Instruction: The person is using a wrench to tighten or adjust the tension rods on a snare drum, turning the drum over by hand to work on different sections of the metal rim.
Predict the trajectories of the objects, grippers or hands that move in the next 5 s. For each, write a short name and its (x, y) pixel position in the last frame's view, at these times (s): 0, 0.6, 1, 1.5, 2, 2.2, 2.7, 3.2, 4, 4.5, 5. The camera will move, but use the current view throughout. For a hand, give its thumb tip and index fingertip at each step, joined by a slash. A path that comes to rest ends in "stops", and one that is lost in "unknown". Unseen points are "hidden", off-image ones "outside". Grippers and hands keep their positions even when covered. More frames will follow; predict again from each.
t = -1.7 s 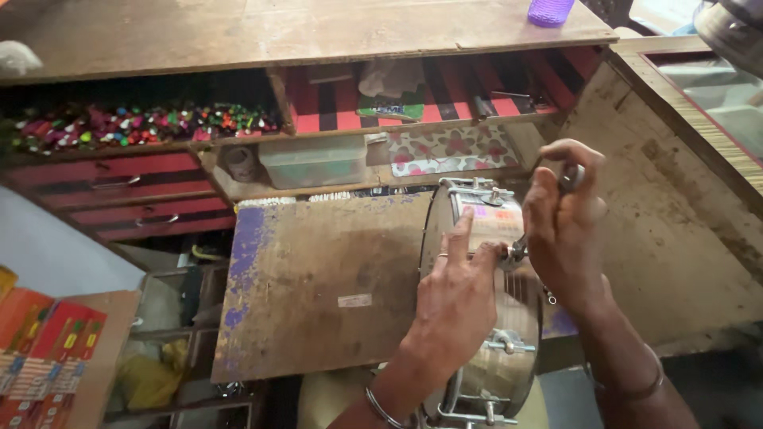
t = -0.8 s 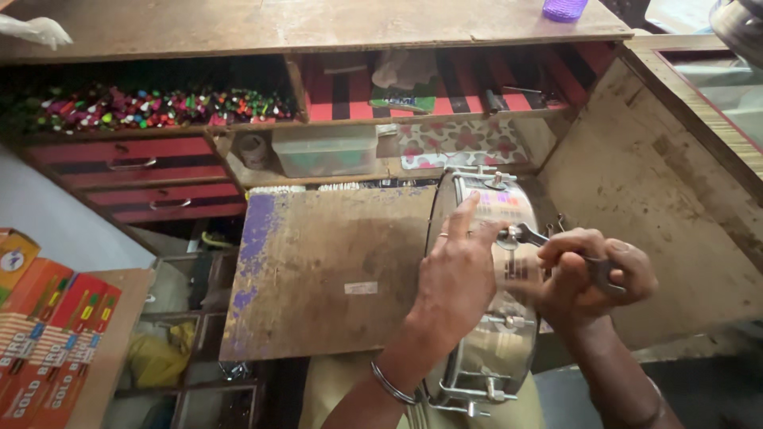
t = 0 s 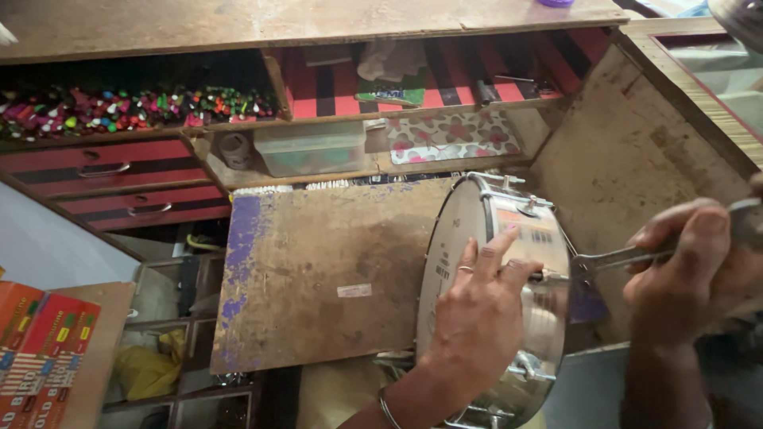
chrome snare drum: (494, 298) (497, 299) (502, 294) (494, 306) (496, 302) (505, 298) (508, 291) (500, 317) (480, 324) (481, 332) (466, 289)
steel open-ended wrench: (663, 244) (603, 314) (631, 269) (658, 250) (607, 301) (624, 304) (637, 243) (627, 267) hidden hidden hidden
left hand: (515, 288)/(537, 266) (527, 296)/(536, 258) (543, 287)/(552, 254) (523, 280)/(528, 245) (543, 284)/(537, 241) (573, 302)/(552, 247) (539, 303)/(559, 255) (518, 293)/(531, 269) (451, 381)/(446, 364) outside/(425, 420) (422, 383)/(413, 386)
right hand: (687, 213)/(715, 184) (624, 316)/(658, 318) (654, 249)/(686, 246) (663, 222)/(713, 204) (609, 317)/(649, 313) (647, 310)/(682, 319) (654, 207)/(679, 192) (664, 222)/(699, 211) (504, 265)/(496, 262) (486, 301)/(469, 304) (494, 194)/(471, 198)

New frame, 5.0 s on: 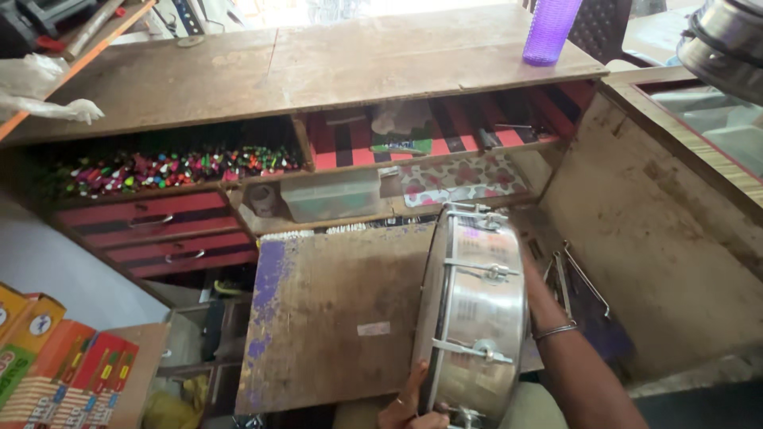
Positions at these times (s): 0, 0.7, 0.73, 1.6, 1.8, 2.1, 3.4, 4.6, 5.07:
chrome snare drum: (475, 317) (447, 291) (447, 290) (462, 308) (460, 311) (460, 304) (456, 285) stops
steel open-ended wrench: hidden hidden hidden hidden hidden (547, 306) (537, 280) (575, 261) (533, 301)
left hand: (436, 407)/(428, 409) (439, 365)/(429, 359) (440, 365)/(430, 358) (438, 320)/(419, 294) (477, 260)/(446, 221) (468, 253)/(447, 216) (469, 241)/(447, 203) (470, 246)/(459, 211) (470, 245)/(456, 212)
right hand: (495, 228)/(474, 234) (497, 298)/(495, 288) (486, 304)/(484, 293) (498, 311)/(497, 306) (492, 321)/(492, 313) (537, 304)/(533, 294) (561, 276)/(579, 266) (584, 223)/(593, 209) (539, 296)/(564, 290)

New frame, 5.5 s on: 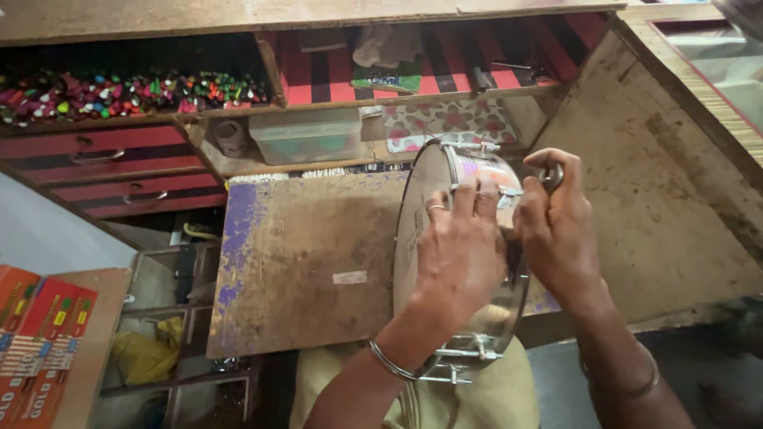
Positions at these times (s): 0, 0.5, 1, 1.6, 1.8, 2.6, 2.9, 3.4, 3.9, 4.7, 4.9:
steel open-ended wrench: (533, 212) (570, 239) (542, 260) (564, 208) (555, 257) (522, 209) (583, 237) (560, 270) (526, 211) (542, 273) (539, 265)
left hand: (495, 235)/(486, 181) (466, 211)/(460, 166) (468, 213)/(457, 168) (464, 217)/(454, 172) (462, 210)/(455, 169) (478, 217)/(464, 170) (477, 216)/(466, 170) (483, 217)/(472, 175) (486, 221)/(471, 170) (478, 213)/(467, 173) (480, 218)/(466, 174)
right hand: (527, 180)/(534, 160) (592, 206)/(620, 190) (545, 249)/(577, 220) (577, 167)/(596, 140) (566, 236)/(600, 211) (516, 173)/(521, 139) (595, 213)/(634, 179) (564, 259)/(591, 248) (520, 174)/(522, 147) (536, 272)/(578, 258) (538, 259)/(570, 240)

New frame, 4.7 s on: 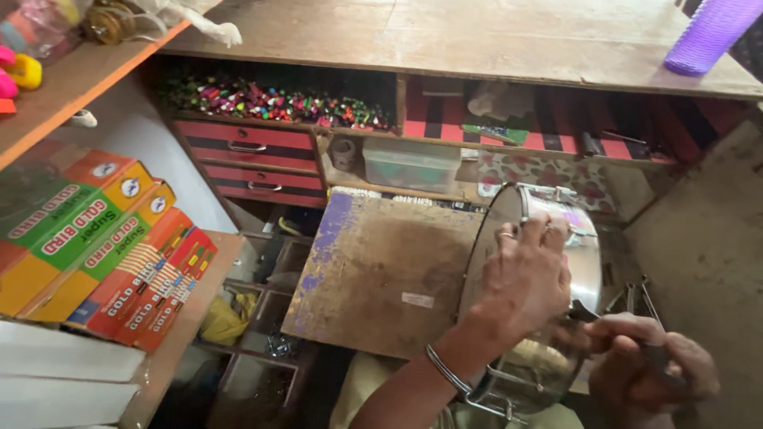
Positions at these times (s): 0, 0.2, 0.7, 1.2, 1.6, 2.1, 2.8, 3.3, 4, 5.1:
steel open-ended wrench: (625, 338) (624, 328) (604, 279) (656, 325) (623, 331) (611, 277) (659, 340) (699, 341) (660, 337) (670, 320)
left hand: (564, 265)/(561, 225) (565, 270)/(559, 226) (564, 276)/(562, 231) (562, 263)/(558, 223) (567, 269)/(557, 219) (568, 284)/(564, 229) (572, 266)/(568, 224) (565, 255)/(562, 210) (572, 258)/(566, 212) (575, 279)/(574, 231)
right hand: (618, 335)/(670, 333) (623, 321)/(664, 311) (606, 244)/(616, 213) (669, 316)/(716, 298) (617, 333)/(661, 323) (616, 248)/(632, 215) (684, 313)/(716, 318) (743, 330)/outside (684, 326)/(719, 322) (691, 294)/(739, 279)

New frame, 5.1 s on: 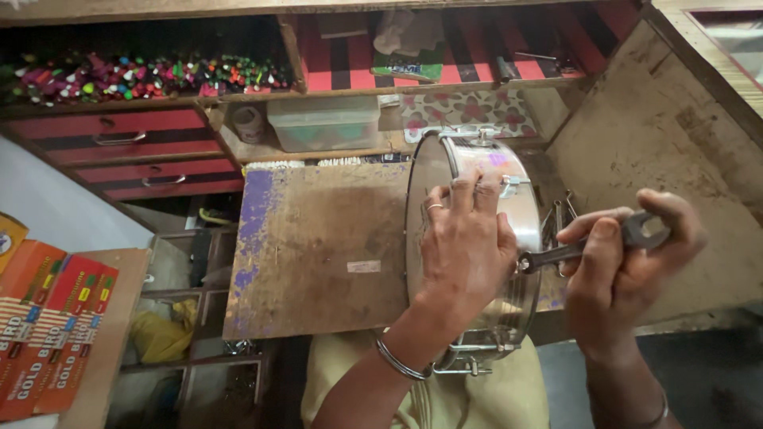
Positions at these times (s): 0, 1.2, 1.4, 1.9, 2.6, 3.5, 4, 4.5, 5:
chrome snare drum: (473, 248) (470, 255) (468, 249) (468, 247) (467, 247) (467, 278) (483, 286) stops
steel open-ended wrench: (593, 247) (568, 233) (636, 260) (557, 286) (557, 262) (575, 269) (560, 272) (567, 266) (573, 269)
left hand: (502, 222)/(495, 173) (510, 229)/(498, 174) (502, 219)/(488, 170) (506, 209)/(489, 162) (511, 213)/(498, 162) (481, 288)/(468, 230) (428, 334)/(399, 268) (361, 350)/(323, 284) (332, 355)/(290, 290)
right hand: (607, 217)/(648, 194) (563, 201)/(573, 173) (666, 231)/(701, 220) (550, 287)/(582, 295) (553, 246)/(580, 240) (582, 254)/(620, 250) (555, 250)/(588, 237) (559, 246)/(593, 230) (551, 252)/(588, 235)

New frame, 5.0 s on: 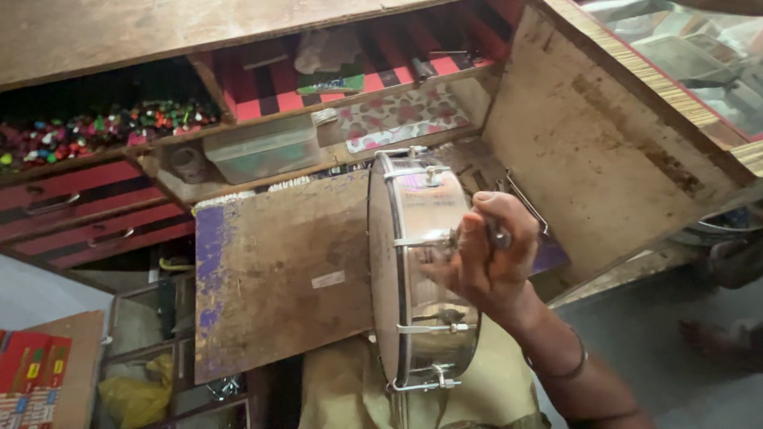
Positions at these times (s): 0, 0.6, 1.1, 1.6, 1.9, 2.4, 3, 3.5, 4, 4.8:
steel open-ended wrench: (479, 236) (487, 230) (482, 231) (475, 237) (478, 237) (481, 236) (533, 264) (478, 276) (452, 215) (471, 242)
left hand: (263, 365)/(206, 311) (249, 381)/(188, 326) unknown
right hand: (460, 225)/(483, 203) (477, 216)/(501, 198) (471, 217)/(497, 197) (461, 226)/(486, 203) (470, 225)/(493, 204) (473, 223)/(496, 201) (546, 272)/(583, 262) (486, 289)/(520, 276) (449, 202)/(471, 173) (477, 237)/(505, 225)

